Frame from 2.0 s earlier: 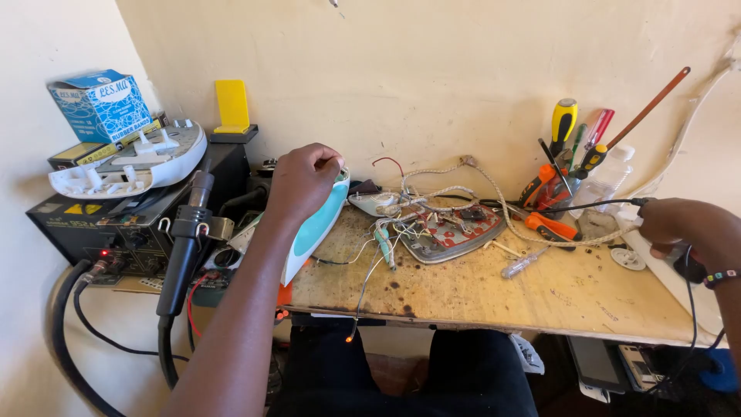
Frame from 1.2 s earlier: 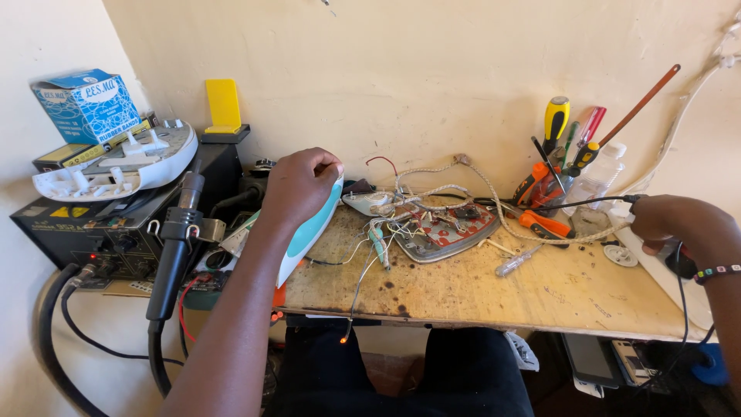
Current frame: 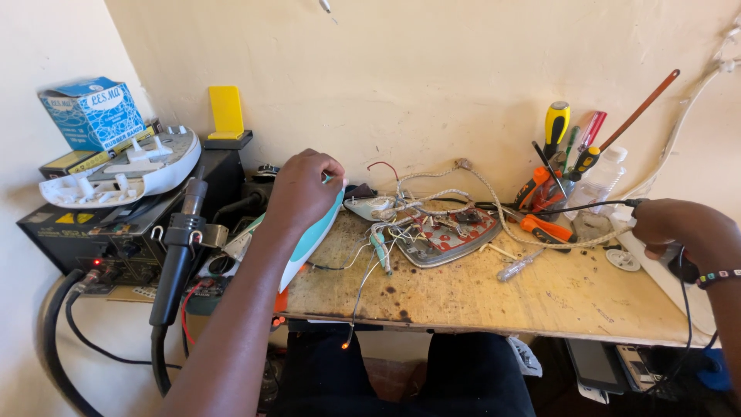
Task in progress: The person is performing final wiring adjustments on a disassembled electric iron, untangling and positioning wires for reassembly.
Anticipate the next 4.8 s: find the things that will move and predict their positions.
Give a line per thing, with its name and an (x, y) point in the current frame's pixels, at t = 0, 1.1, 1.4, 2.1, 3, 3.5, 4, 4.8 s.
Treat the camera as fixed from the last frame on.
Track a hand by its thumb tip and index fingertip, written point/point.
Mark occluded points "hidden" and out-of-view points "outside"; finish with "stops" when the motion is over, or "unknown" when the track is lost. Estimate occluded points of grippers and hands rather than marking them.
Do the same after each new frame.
left hand: (342, 179)/(343, 179) (520, 253)/(489, 225) (537, 252)/(501, 234) (527, 236)/(491, 233) (518, 242)/(490, 237) (521, 241)/(489, 235) stops

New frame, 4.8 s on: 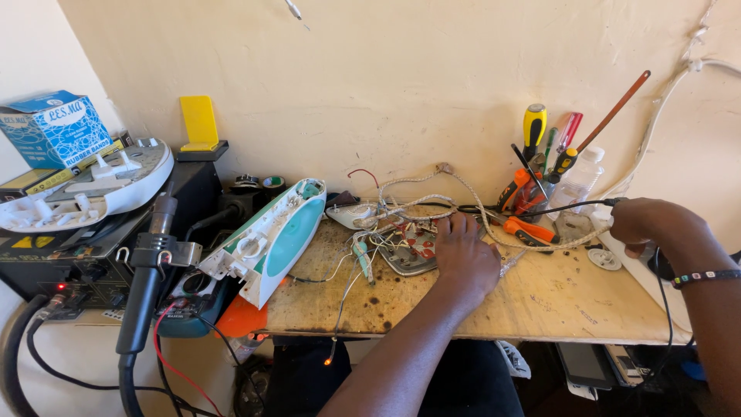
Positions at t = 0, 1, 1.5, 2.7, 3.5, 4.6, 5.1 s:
left hand: (499, 246)/(471, 235) (499, 247)/(471, 237) (497, 245)/(471, 232) (499, 244)/(476, 241) (489, 253)/(478, 259) stops
right hand: (635, 238)/(625, 243) (637, 254)/(634, 241) stops

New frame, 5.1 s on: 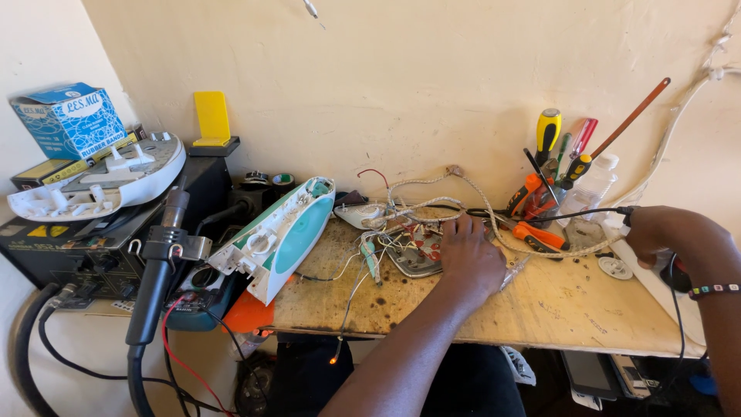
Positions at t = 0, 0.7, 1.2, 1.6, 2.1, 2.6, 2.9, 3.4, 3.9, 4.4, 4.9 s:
white plug with braided power cord: (622, 234) (621, 237) (620, 236) (624, 224) (568, 152) (522, 186) (513, 224) (514, 226) stops
left hand: (497, 257)/(487, 262) (485, 239)/(481, 237) (428, 173)/(419, 190) (402, 159)/(399, 169) (375, 144)/(358, 172) (362, 169)/(369, 164) (356, 191)/(369, 185) (347, 197)/(357, 193) (351, 202)/(361, 198) (354, 206)/(362, 200) (355, 207)/(363, 201)
right hand: (650, 264)/(641, 247) (651, 258)/(644, 260) (646, 257)/(647, 253) (644, 243)/(650, 243) (563, 181)/(545, 145) (511, 193)/(509, 171) (505, 219)/(502, 210) (480, 200)/(482, 197) (482, 171)/(474, 172) (460, 186)/(452, 185) (462, 185)/(454, 183)

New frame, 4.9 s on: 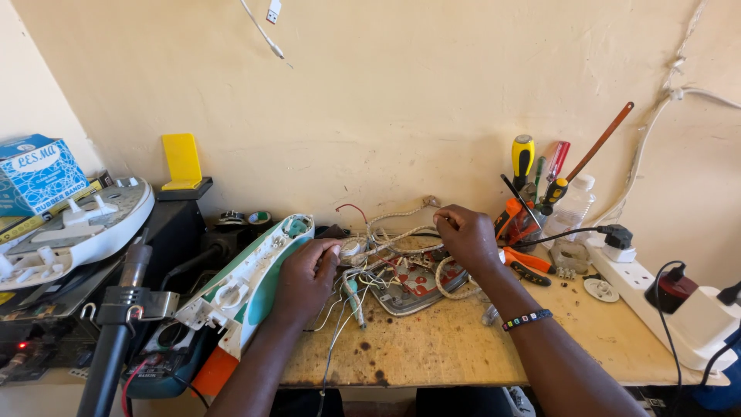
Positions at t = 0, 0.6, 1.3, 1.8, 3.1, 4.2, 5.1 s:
thin red wire: (355, 207) (355, 207) (355, 207) (355, 207) (355, 207) (358, 191) (354, 179)
left hand: (332, 246)/(340, 238) (332, 249)/(340, 241) (330, 248)/(340, 240) (332, 251)/(340, 243) (339, 257)/(347, 245) (362, 204)/(374, 200) (367, 202)/(366, 196)
right hand: (442, 215)/(434, 212) (441, 218)/(435, 215) (441, 219)/(433, 216) (443, 214)/(433, 214) (435, 209)/(428, 225) (400, 183)/(392, 205) (371, 223)/(365, 223)

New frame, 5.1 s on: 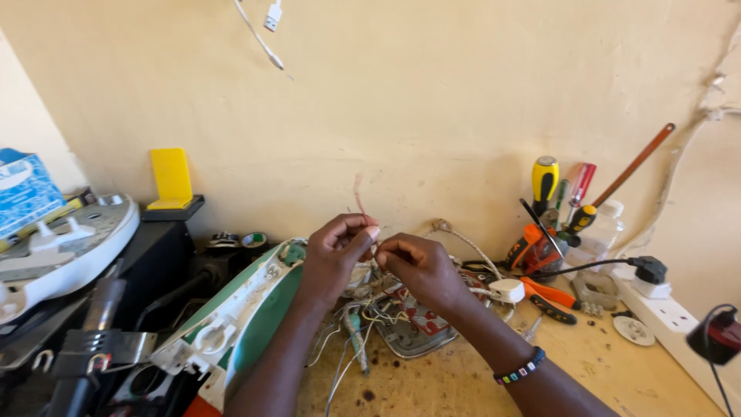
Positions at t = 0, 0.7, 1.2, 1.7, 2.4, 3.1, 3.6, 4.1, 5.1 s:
thin red wire: (360, 204) (352, 209) (360, 214) (382, 207) (359, 214) (353, 218) (348, 217) stops
left hand: (374, 231)/(374, 222) (367, 235)/(366, 219) (379, 242)/(384, 235) (380, 254)/(390, 234) (389, 256)/(390, 254) (381, 252)/(381, 247) (376, 254)/(375, 252) (375, 248)/(375, 245) (373, 249)/(374, 245)
right hand: (379, 253)/(372, 253) (379, 269)/(377, 268) (388, 256)/(383, 258) (399, 238)/(394, 247) (393, 256)/(389, 253) (384, 276)/(380, 277) (379, 270)/(383, 275) (389, 279)/(388, 277) (379, 280)/(386, 282)

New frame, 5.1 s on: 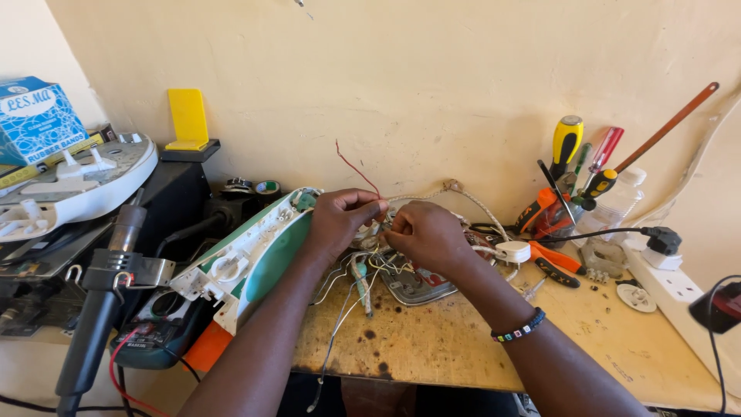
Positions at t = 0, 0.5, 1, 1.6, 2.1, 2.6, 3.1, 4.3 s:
thin red wire: (358, 171) (349, 176) (349, 175) (358, 167) (366, 168) (394, 164) (349, 185) (418, 162)
left hand: (384, 205)/(385, 202) (386, 205)/(386, 204) (381, 206)/(386, 204) (390, 217)/(391, 213) (393, 207)/(390, 199) (389, 229)/(397, 223) (395, 240)/(389, 239) (396, 237)/(399, 231)
right hand: (388, 236)/(394, 238) (406, 232)/(401, 235) (402, 231)/(402, 234) (388, 230)/(393, 230) (386, 242)/(393, 238) (396, 227)/(393, 230) (385, 228)/(380, 216) (409, 214)/(409, 212)

